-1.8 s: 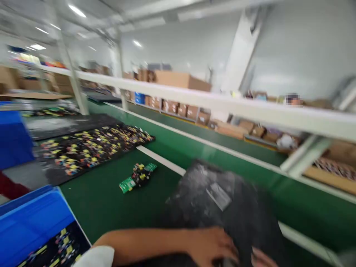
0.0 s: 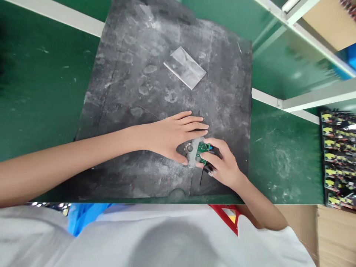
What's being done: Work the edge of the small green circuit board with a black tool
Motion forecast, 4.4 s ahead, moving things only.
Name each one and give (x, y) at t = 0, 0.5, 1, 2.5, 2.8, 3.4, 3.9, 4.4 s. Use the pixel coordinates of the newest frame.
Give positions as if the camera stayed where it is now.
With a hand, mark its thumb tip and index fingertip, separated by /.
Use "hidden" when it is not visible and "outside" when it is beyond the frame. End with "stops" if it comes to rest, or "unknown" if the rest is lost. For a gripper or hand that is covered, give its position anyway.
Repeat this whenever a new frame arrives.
small green circuit board with black parts: (206, 156) (201, 165) (195, 173) (199, 167) (201, 164) (205, 157) (200, 169) (202, 164)
right hand: (195, 164)/(195, 158) (194, 165)/(195, 161) (194, 166)/(191, 159) (194, 167)/(195, 169) (195, 168)/(194, 169) (196, 165)/(196, 165) (192, 173)/(194, 171) (196, 166)/(197, 166)

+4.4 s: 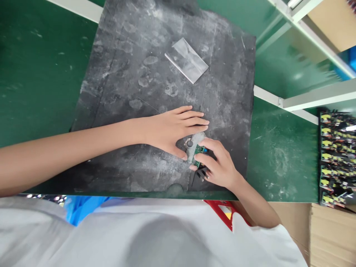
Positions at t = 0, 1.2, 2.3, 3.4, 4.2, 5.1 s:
right hand: (195, 161)/(196, 161) (193, 166)/(194, 163) (196, 162)/(193, 155) (193, 164)/(194, 163) (192, 165)/(195, 164) (190, 169)/(193, 166)

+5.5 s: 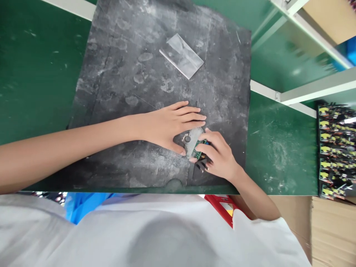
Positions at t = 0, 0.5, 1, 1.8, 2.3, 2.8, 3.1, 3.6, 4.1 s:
small green circuit board with black parts: (201, 153) (194, 165) (196, 162) (197, 160) (202, 160) (207, 152) (209, 152) (206, 163) (213, 151)
right hand: (187, 163)/(191, 160) (186, 166)/(189, 164) (186, 169)/(187, 161) (188, 163)/(180, 155) (195, 166)/(188, 156) (201, 148)/(201, 134) (204, 147)/(205, 142) (198, 164)/(199, 159) (208, 146)/(209, 146)

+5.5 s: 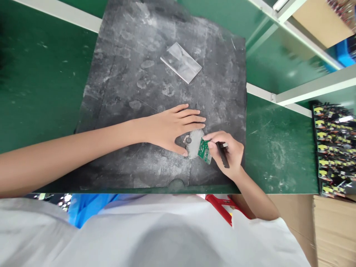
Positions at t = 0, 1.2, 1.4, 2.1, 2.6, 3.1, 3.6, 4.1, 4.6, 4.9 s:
small green circuit board with black parts: (211, 151) (210, 152) (201, 166) (200, 166) (203, 162) (205, 159) (202, 162) (207, 158) (201, 159) (205, 161)
right hand: (208, 143)/(211, 147) (201, 152)/(204, 150) (197, 159)/(198, 159) (195, 160)/(196, 161) (196, 156)/(199, 159) (200, 153)/(202, 153) (198, 154)/(198, 156) (204, 150)/(203, 152) (197, 154)/(195, 154) (201, 156)/(200, 157)

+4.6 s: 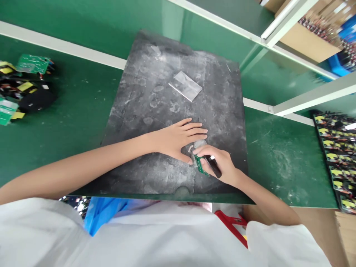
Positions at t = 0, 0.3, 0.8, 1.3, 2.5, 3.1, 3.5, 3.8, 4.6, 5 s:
small green circuit board with black parts: (205, 165) (209, 167) (208, 167) (206, 170) (206, 169) (205, 173) (209, 167) stops
right hand: (202, 161)/(200, 160) (206, 163)/(204, 164) (203, 164)/(203, 167) (198, 170)/(199, 168) (203, 167)/(202, 170) (203, 166)/(206, 171) (206, 161)/(207, 165) stops

